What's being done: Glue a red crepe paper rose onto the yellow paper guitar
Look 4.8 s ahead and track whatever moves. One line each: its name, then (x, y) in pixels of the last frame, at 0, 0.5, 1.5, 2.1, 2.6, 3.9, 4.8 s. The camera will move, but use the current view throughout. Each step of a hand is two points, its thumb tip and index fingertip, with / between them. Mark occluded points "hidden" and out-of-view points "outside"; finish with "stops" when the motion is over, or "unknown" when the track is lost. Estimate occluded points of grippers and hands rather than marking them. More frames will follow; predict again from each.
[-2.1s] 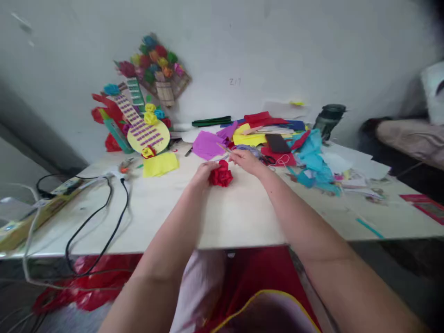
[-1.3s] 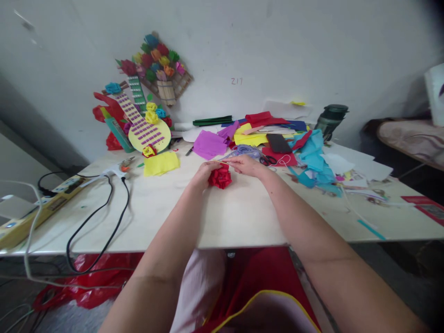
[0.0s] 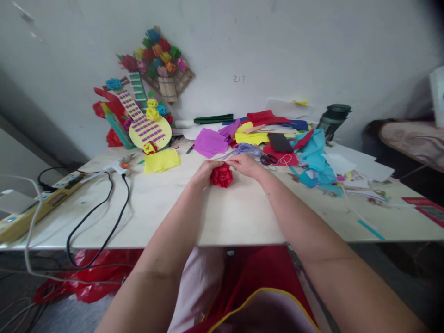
red crepe paper rose: (222, 176) (222, 174) (222, 174) (221, 171) (223, 170) (224, 171) (216, 163)
thin wooden stick: (232, 161) (232, 160) (233, 162) (233, 160) (234, 160) (235, 160) (240, 152)
left hand: (224, 164)/(224, 166) (222, 164)/(224, 164) (223, 165)/(225, 165) (216, 159)/(218, 160) (219, 157)/(222, 163) (220, 158)/(223, 160) (216, 163)/(217, 154)
right hand: (227, 163)/(226, 167) (226, 162)/(225, 164) (228, 164)/(230, 170) (228, 162)/(226, 164) (230, 163)/(227, 163) (231, 163)/(228, 163) (237, 159)/(237, 162)

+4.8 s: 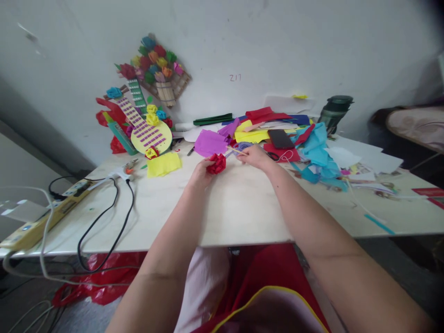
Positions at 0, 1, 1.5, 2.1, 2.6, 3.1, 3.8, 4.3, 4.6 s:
thin wooden stick: (240, 152) (231, 151) (232, 151) (236, 147) (232, 153) (242, 160) (244, 167) (255, 170) (255, 170)
left hand: (216, 164)/(217, 155) (218, 161)/(218, 152) (222, 163)/(222, 155) (220, 164)/(219, 156) (213, 161)/(211, 155) (212, 160)/(210, 155) (211, 160)/(208, 155) (209, 161)/(205, 158) unknown
right hand: (237, 158)/(238, 161) (228, 157)/(227, 162) (231, 159)/(230, 161) (232, 147)/(235, 157) (229, 161)/(230, 160) (242, 162)/(240, 162) (239, 165)/(239, 162) (239, 167)/(237, 164) (229, 168)/(225, 162)

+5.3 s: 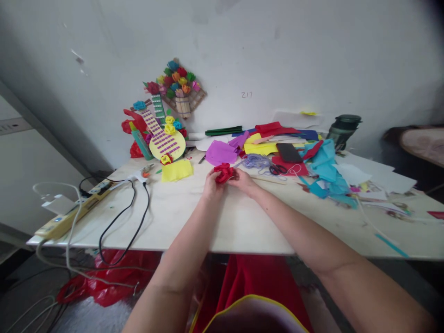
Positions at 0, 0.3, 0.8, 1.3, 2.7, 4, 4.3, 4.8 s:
right hand: (226, 182)/(227, 171) (226, 183)/(226, 172) (226, 181)/(227, 173) (227, 180)/(227, 172) (227, 178)/(228, 165) (231, 175)/(230, 172) stops

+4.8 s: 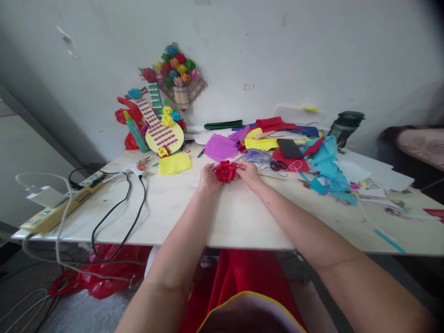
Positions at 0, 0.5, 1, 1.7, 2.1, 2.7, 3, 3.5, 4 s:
red crepe paper rose: (225, 171) (226, 170) (228, 169) (225, 173) (225, 176) (224, 175) (217, 169) (189, 168) (129, 180)
left hand: (215, 165)/(221, 162) (217, 168)/(226, 159) (220, 174)/(223, 160) (219, 169)/(226, 165) (220, 170)/(226, 167) (220, 171)/(224, 168) (214, 163)/(216, 160) (179, 164)/(185, 160) (104, 183)/(119, 172)
right hand: (234, 169)/(231, 165) (235, 169)/(232, 164) (237, 168)/(234, 161) (235, 171)/(230, 164) (235, 172)/(229, 164) (234, 173)/(228, 163) (233, 167)/(231, 160) (230, 174)/(227, 168) (178, 175)/(176, 172)

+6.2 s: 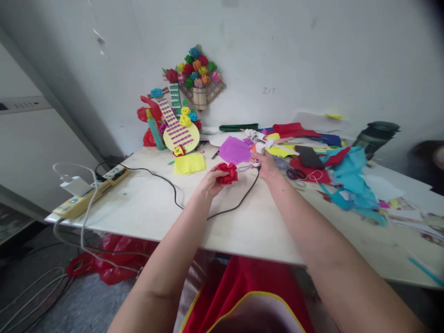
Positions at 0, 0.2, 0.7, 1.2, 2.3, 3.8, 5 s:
red crepe paper rose: (226, 173) (226, 173) (217, 170) (215, 171) (226, 176) (232, 183) (232, 185)
white hot glue gun: (258, 145) (263, 152) (254, 158) (248, 163) (256, 155) (244, 159) (248, 158)
left hand: (228, 175)/(224, 164) (227, 174)/(224, 165) (220, 171)/(213, 163) (217, 171)/(210, 163) (229, 178)/(223, 163) (230, 171)/(231, 171) (233, 175)/(230, 172)
right hand: (251, 152)/(253, 149) (252, 158)/(252, 156) (249, 166)/(247, 167) (245, 171)/(243, 174) (240, 165)/(245, 163) (237, 172)/(238, 171) (238, 171)/(241, 169)

